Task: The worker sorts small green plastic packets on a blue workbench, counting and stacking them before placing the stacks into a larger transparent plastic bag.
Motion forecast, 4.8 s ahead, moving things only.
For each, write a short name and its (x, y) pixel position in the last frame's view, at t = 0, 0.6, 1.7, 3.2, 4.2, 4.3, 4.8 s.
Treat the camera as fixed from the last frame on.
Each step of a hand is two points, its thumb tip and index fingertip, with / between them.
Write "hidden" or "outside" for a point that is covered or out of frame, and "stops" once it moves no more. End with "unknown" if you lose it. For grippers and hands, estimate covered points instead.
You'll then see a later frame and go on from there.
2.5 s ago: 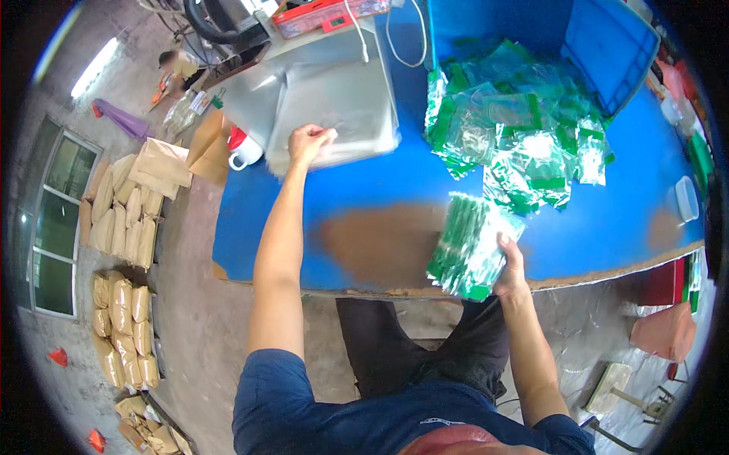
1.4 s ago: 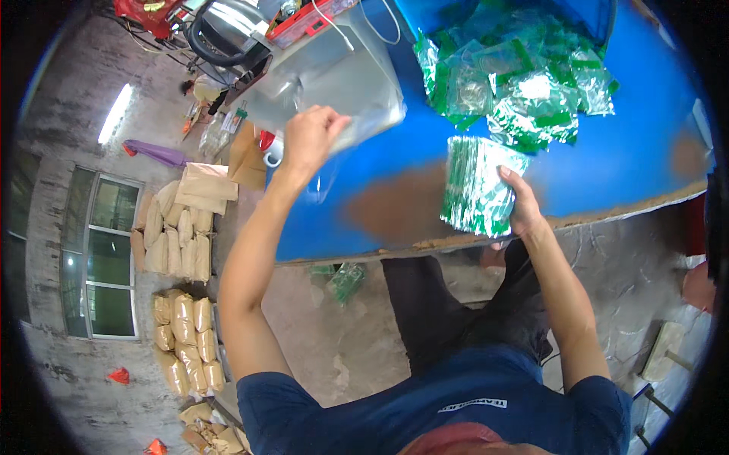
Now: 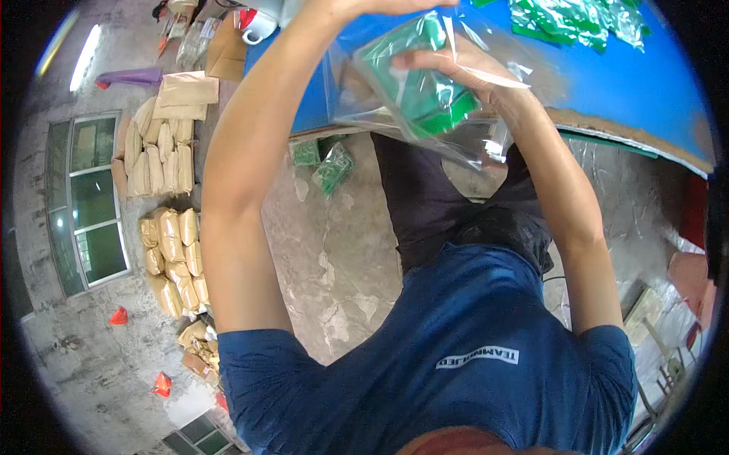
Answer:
stack of green packets: (417, 77) (432, 95) (424, 82) (392, 66) (371, 45) (375, 45) (361, 41)
large transparent plastic bag: (427, 91) (450, 107) (456, 110) (398, 104) (358, 16) (359, 17) (366, 51)
left hand: outside/(447, 1) (318, 99)/(334, 82) (356, 79)/(388, 78) (405, 75)/(400, 47) (249, 46)/(262, 40) (259, 44)/(273, 37) (246, 112)/(264, 99)
right hand: (403, 69)/(399, 63) (423, 75)/(410, 83) (477, 74)/(428, 72) (472, 148)/(460, 147) outside outside (498, 31)/(483, 22)

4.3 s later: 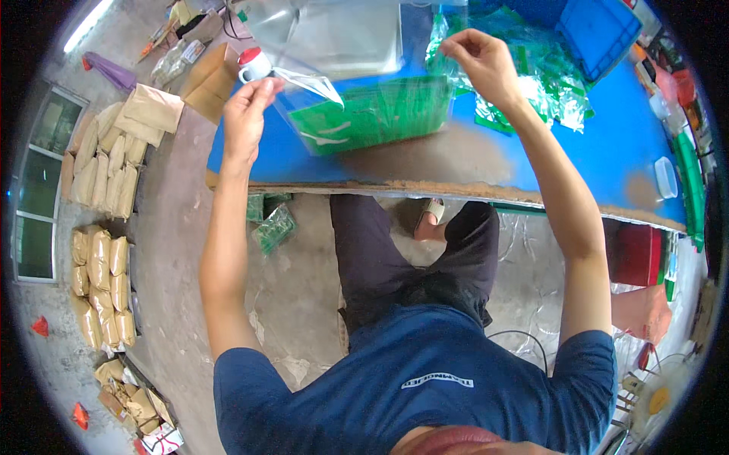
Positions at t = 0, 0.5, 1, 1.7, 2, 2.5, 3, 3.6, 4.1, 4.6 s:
stack of green packets: (370, 114) (366, 109) (378, 133) (305, 113) (289, 124) stops
large transparent plastic bag: (362, 85) (365, 117) (391, 165) (302, 144) stops
stack of green packets: hidden hidden hidden hidden hidden (450, 155) (409, 197) (434, 227) (402, 194) (391, 191)
left hand: (268, 81)/(279, 80) (241, 143)/(261, 136) (395, 137)/(377, 103) (289, 123)/(279, 105) (403, 220)/(409, 240) (401, 214)/(408, 219) (414, 217)/(408, 204) (440, 248)/(440, 229) (405, 209)/(402, 197) (396, 214)/(395, 197)
right hand: (444, 48)/(444, 50) (469, 118)/(458, 109) (477, 110)/(474, 90) (487, 72)/(496, 64) (470, 163)/(482, 132) (469, 181)/(459, 161) (473, 138)/(480, 109) (461, 140)/(462, 122) (477, 141)/(489, 122) (449, 159)/(470, 140)

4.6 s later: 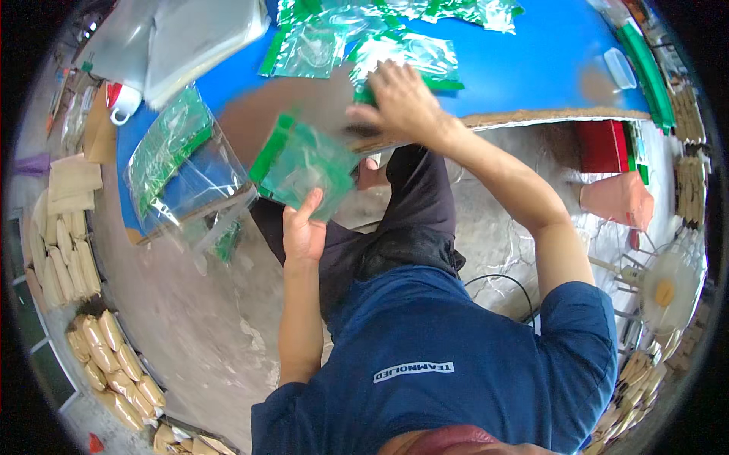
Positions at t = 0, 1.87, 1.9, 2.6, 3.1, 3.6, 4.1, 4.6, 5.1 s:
stack of green packets: (303, 167) (303, 171) (303, 170) (307, 185) (292, 169) (293, 180) (298, 198) (296, 186) (292, 190)
left hand: (316, 191)/(311, 171) (313, 200)/(311, 178) (313, 197)/(310, 177) (322, 217)/(311, 189) (303, 195)/(299, 177) (302, 203)/(297, 179) (317, 234)/(297, 202) (317, 232)/(294, 193) (301, 229)/(298, 199)
right hand: (356, 107)/(376, 75) (358, 135)/(360, 135) (358, 131)/(360, 132) (334, 79)/(329, 48) (348, 118)/(344, 85) (354, 146)/(328, 132) (352, 168)/(333, 138) (302, 22)/(294, 12) (342, 77)/(346, 41)

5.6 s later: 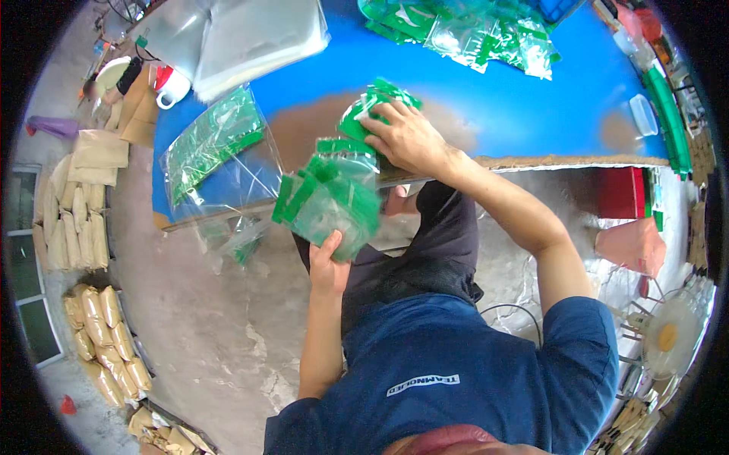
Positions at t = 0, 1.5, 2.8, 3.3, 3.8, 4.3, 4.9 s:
stack of green packets: (329, 202) (336, 214) (336, 197) (323, 218) (314, 201) (329, 224) (320, 208)
left hand: (337, 234)/(330, 210) (334, 248)/(335, 222) (338, 237)/(324, 203) (324, 255)/(325, 226) (316, 233)/(315, 204) (317, 266)/(331, 237) (315, 241)/(317, 212)
right hand: (373, 142)/(369, 122) (365, 111)/(376, 63) (427, 21)/outside (364, 118)/(366, 89) (371, 137)/(365, 108) (407, 190)/(401, 143) (432, 170)/(423, 143)

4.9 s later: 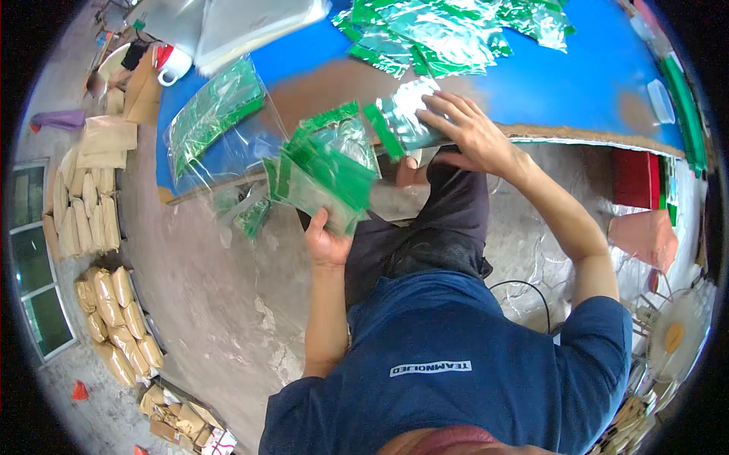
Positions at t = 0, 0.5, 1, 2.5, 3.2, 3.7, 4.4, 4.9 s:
stack of green packets: (323, 176) (321, 171) (323, 188) (323, 178) (294, 196) (322, 164) (350, 168) (337, 151)
left hand: (318, 210)/(321, 181) (321, 206)/(325, 171) (302, 238)/(317, 196) (325, 219)/(326, 182) (298, 228)/(299, 201) (320, 197)/(329, 170) (347, 198)/(353, 172) (320, 197)/(341, 143)
right hand: (439, 136)/(429, 108) (359, 159)/(353, 137) (361, 98)/(352, 76) (370, 76)/(375, 70) (343, 143)/(346, 110) (388, 87)/(389, 77) (434, 46)/(459, 19) (414, 111)/(418, 106)

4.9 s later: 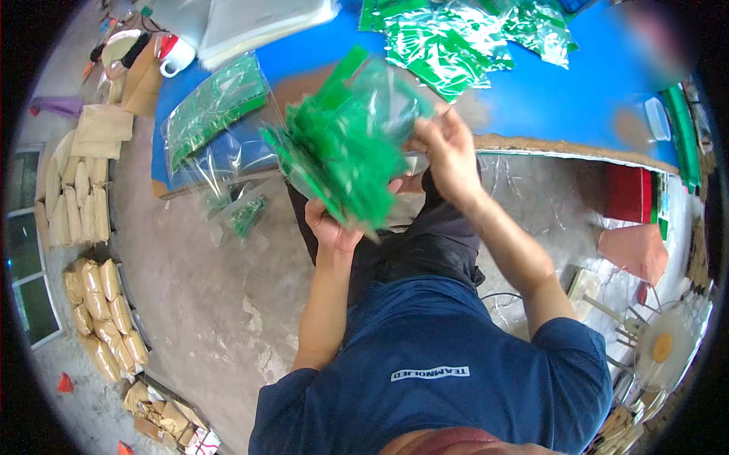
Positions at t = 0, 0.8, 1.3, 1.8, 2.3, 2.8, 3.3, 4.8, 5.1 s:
large transparent plastic bag: (224, 132) (224, 132) (224, 132) (224, 132) (224, 132) (224, 132) (224, 132) (251, 115) (268, 119)
stack of green packets: (339, 154) (333, 89) (319, 73) (328, 91) (323, 99) (330, 172) (362, 186) (303, 121) (272, 88)
left hand: (320, 200)/(344, 146) (340, 115)/(289, 59) (342, 120)/(305, 61) (351, 133)/(314, 71) (351, 136)/(340, 99) (320, 170)/(340, 117) (335, 189)/(308, 145) (248, 118)/(239, 109) (313, 99)/(302, 89)
right hand: (418, 118)/(422, 113) (349, 128)/(364, 43) (340, 124)/(352, 52) (351, 131)/(353, 70) (352, 139)/(362, 93) (380, 154)/(322, 197) (377, 203)/(377, 136) (310, 101)/(305, 104) (267, 93)/(261, 81)

